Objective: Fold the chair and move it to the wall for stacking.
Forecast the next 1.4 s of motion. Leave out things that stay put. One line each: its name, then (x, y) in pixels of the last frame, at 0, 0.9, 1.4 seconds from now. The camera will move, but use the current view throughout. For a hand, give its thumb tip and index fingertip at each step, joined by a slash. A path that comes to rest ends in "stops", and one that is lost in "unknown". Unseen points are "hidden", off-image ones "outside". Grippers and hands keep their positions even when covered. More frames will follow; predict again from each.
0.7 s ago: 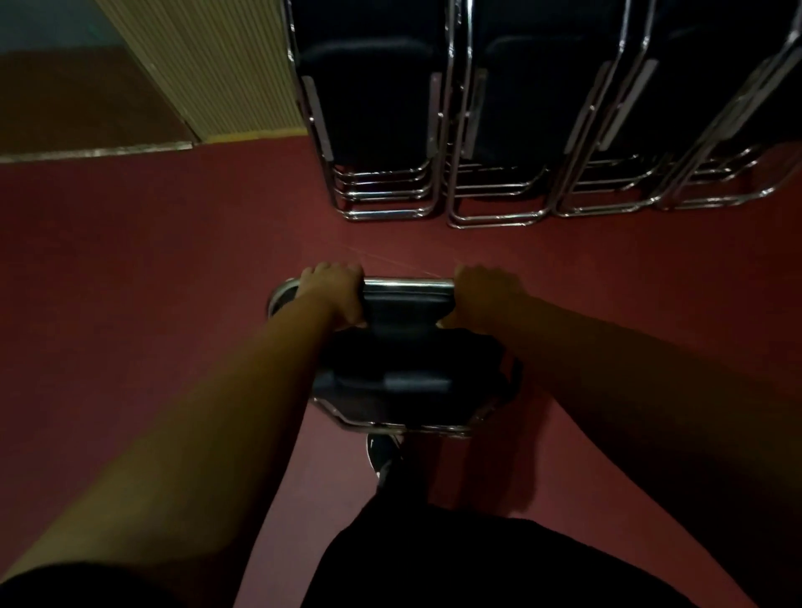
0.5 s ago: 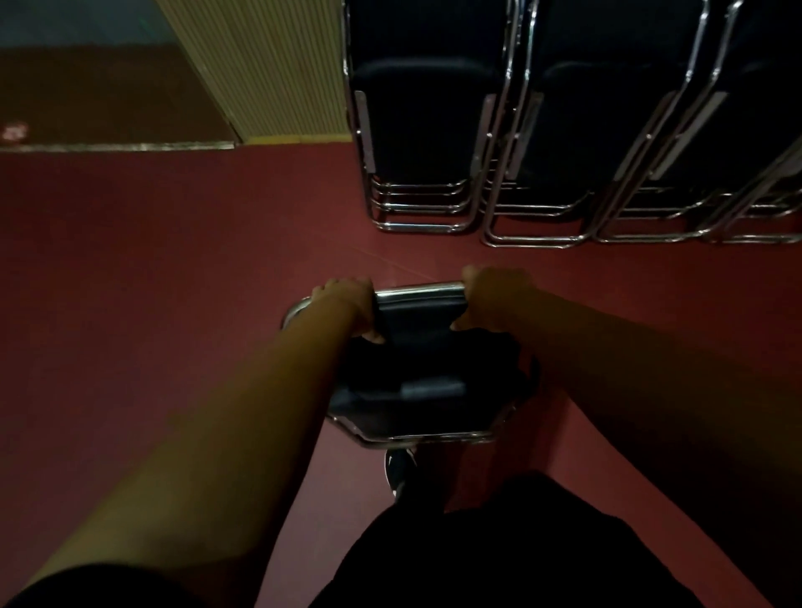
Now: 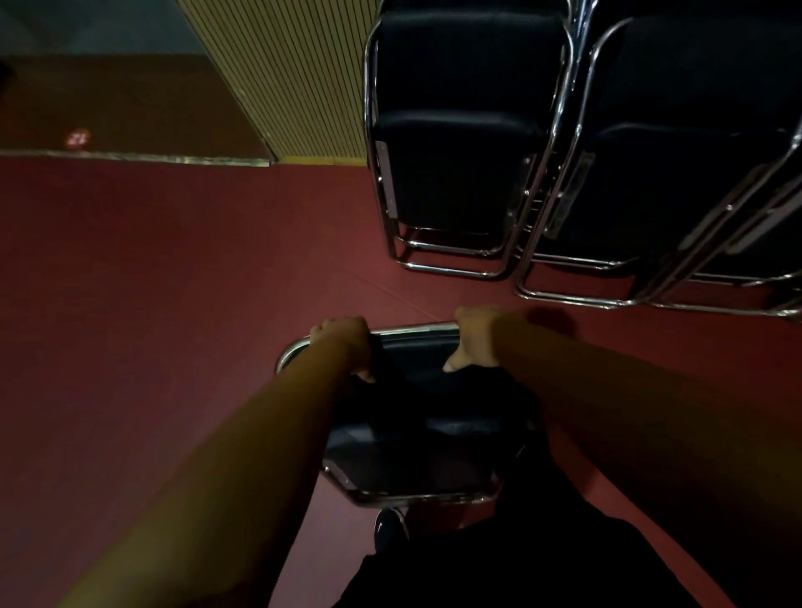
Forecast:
black folding chair with chrome frame: (414, 411) (489, 154) (463, 119)
left hand: (376, 381)/(359, 337) (454, 118)/(439, 99) (424, 95)/(422, 76)
right hand: (442, 371)/(463, 327) (517, 127)/(533, 103) (494, 95)/(517, 74)

